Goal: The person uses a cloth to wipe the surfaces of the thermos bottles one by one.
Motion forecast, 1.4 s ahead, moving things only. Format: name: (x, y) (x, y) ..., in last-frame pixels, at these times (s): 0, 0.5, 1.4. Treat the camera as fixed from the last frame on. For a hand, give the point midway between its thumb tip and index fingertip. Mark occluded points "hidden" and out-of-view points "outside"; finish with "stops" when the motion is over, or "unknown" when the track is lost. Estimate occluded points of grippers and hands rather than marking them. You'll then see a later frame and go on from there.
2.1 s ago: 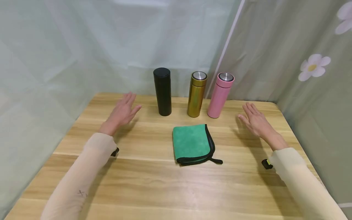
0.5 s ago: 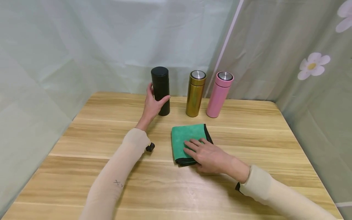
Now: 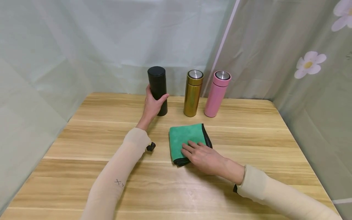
green cloth with black trim: (189, 142) (188, 141) (204, 135)
right hand: (180, 155) (181, 149) (207, 136)

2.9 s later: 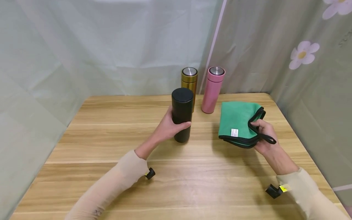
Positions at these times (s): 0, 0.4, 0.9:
black thermos bottle: (182, 116) (189, 122) (196, 128)
left hand: (180, 113) (187, 120) (194, 126)
right hand: (243, 121) (243, 119) (245, 113)

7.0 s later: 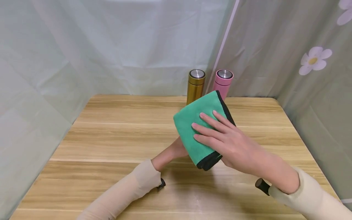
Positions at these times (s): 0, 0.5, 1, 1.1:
green cloth with black trim: (203, 128) (198, 117) (200, 114) (202, 112)
right hand: (204, 138) (192, 126) (196, 109) (198, 109)

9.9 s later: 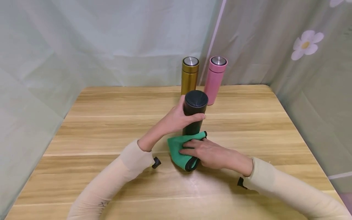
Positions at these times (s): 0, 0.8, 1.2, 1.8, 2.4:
black thermos bottle: (194, 116) (194, 115) (192, 108) (192, 109) (191, 111)
green cloth with black trim: (185, 151) (199, 141) (199, 138) (189, 137) (187, 141)
right hand: (184, 154) (195, 139) (196, 141) (182, 138) (178, 142)

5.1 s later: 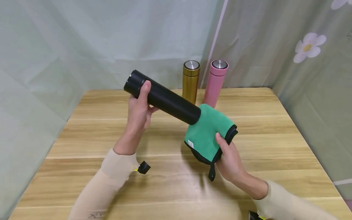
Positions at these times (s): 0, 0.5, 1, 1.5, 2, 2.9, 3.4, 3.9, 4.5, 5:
black thermos bottle: (164, 98) (168, 102) (172, 105) (174, 106) (172, 104) (171, 102) (171, 105) (172, 110) (172, 113) (168, 110)
green cloth with black trim: (210, 133) (212, 134) (217, 126) (217, 118) (204, 127) (209, 135) (214, 133) (219, 126) (217, 118) (210, 120)
left hand: (142, 82) (148, 87) (152, 91) (153, 93) (149, 91) (148, 92) (147, 94) (150, 97) (152, 102) (146, 100)
right hand: (208, 128) (206, 131) (212, 123) (210, 112) (207, 116) (204, 130) (209, 128) (215, 121) (211, 112) (205, 113)

